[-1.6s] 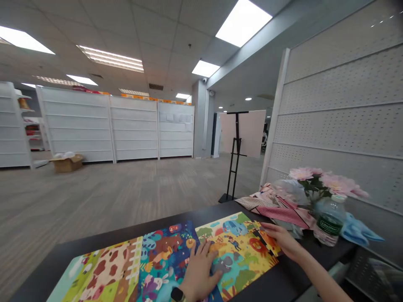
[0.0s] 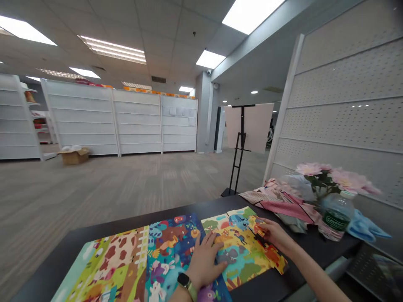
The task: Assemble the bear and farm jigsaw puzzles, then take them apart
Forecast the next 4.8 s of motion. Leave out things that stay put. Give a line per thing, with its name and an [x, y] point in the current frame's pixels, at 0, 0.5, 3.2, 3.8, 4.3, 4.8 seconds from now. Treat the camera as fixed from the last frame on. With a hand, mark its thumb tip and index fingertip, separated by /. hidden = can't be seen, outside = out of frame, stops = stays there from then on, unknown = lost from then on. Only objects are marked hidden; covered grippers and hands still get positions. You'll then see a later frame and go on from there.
yellow safari animal jigsaw puzzle: [237, 245] [237, 245] [239, 256] [239, 259] [237, 259] [231, 256]
orange lion puzzle pieces: [268, 245] [268, 258] [272, 246] stops
left hand: [229, 266]/[226, 248] [228, 266]/[225, 247] [206, 240]/[208, 229] [206, 246]/[210, 237] [202, 233]/[206, 231] [200, 232]/[202, 229]
right hand: [259, 224]/[255, 219] [266, 255]/[267, 242] outside/[235, 294] unknown

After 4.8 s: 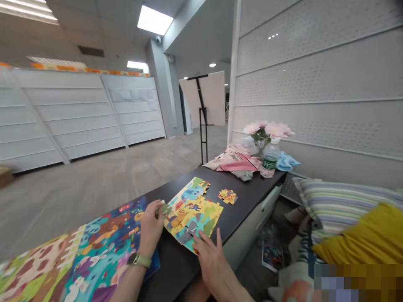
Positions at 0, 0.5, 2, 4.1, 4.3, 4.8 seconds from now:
left hand: [162, 208]/[164, 205] [160, 206]/[161, 204] [178, 248]/[178, 224] [181, 270]/[181, 219] [181, 273]/[179, 225] [180, 270]/[188, 235]
right hand: [202, 253]/[191, 251] [186, 245]/[187, 246] [195, 237]/[185, 231] [209, 236]/[197, 233] [188, 250]/[177, 247] unknown

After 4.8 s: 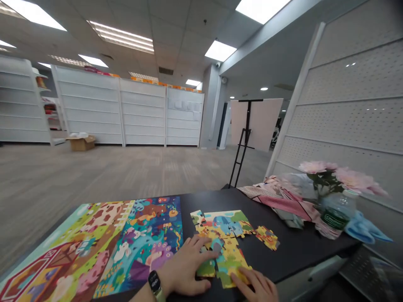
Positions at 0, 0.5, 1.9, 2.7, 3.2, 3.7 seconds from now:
yellow safari animal jigsaw puzzle: [224, 245] [223, 248] [218, 246] [217, 240] [219, 242] [218, 253]
left hand: [206, 296]/[220, 261] [200, 288]/[217, 258] outside/[213, 254] [204, 298]/[207, 259] [207, 299]/[211, 244] outside/[206, 234]

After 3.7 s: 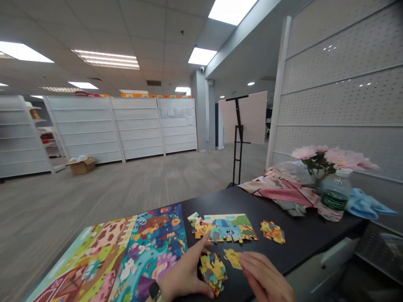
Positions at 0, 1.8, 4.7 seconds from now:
yellow safari animal jigsaw puzzle: [220, 252] [219, 257] [217, 264]
left hand: outside/[208, 235] outside/[206, 230] outside/[220, 262]
right hand: [246, 274]/[236, 264] [227, 274]/[223, 266] unknown

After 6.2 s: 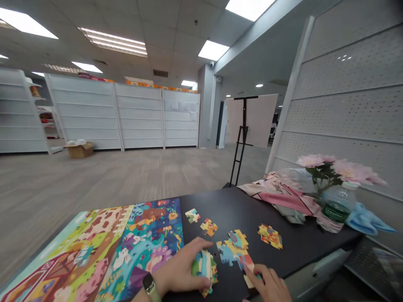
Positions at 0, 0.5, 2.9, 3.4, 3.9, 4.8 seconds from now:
yellow safari animal jigsaw puzzle: [205, 268] [207, 271] [199, 268] [196, 290] [203, 287] [218, 269]
left hand: [210, 293]/[214, 247] outside/[214, 250] [195, 290]/[196, 240] unknown

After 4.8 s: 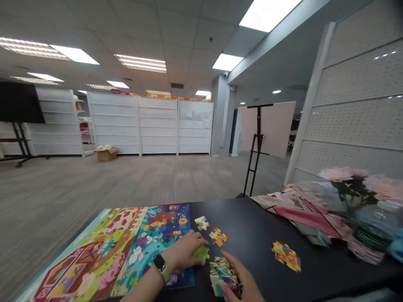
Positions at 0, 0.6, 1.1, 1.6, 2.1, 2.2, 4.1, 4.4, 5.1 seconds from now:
yellow safari animal jigsaw puzzle: [224, 277] [225, 265] [249, 223] [249, 223] [249, 223] [249, 223] [247, 222] [245, 219] [245, 219]
orange lion puzzle pieces: [286, 256] [286, 256] [286, 256] [287, 258] [220, 253] [213, 258] hidden hidden hidden
green and white puzzle piece: [201, 223] [201, 223] [201, 223] [210, 227] [207, 236] [209, 235] hidden hidden hidden
orange and yellow puzzle piece: [218, 237] [218, 237] [218, 237] [221, 244] [210, 244] [207, 243] hidden hidden hidden
blue bear jigsaw puzzle: [161, 243] [161, 243] [161, 243] [161, 243] [161, 243] [161, 243] [161, 243] [163, 232] [167, 236]
left hand: [206, 267]/[211, 246] [214, 253]/[216, 236] [203, 249]/[208, 228] [223, 247]/[218, 233] [208, 248]/[211, 233] [206, 247]/[211, 238] [180, 256]/[188, 234] [168, 243]/[171, 227] [168, 252]/[172, 234]
right hand: [225, 284]/[222, 254] [230, 277]/[224, 243] [250, 211]/[252, 210] [288, 257]/[290, 253] [230, 259]/[224, 243] [220, 269]/[215, 248] [244, 203]/[242, 198] [182, 255]/[176, 243] unknown

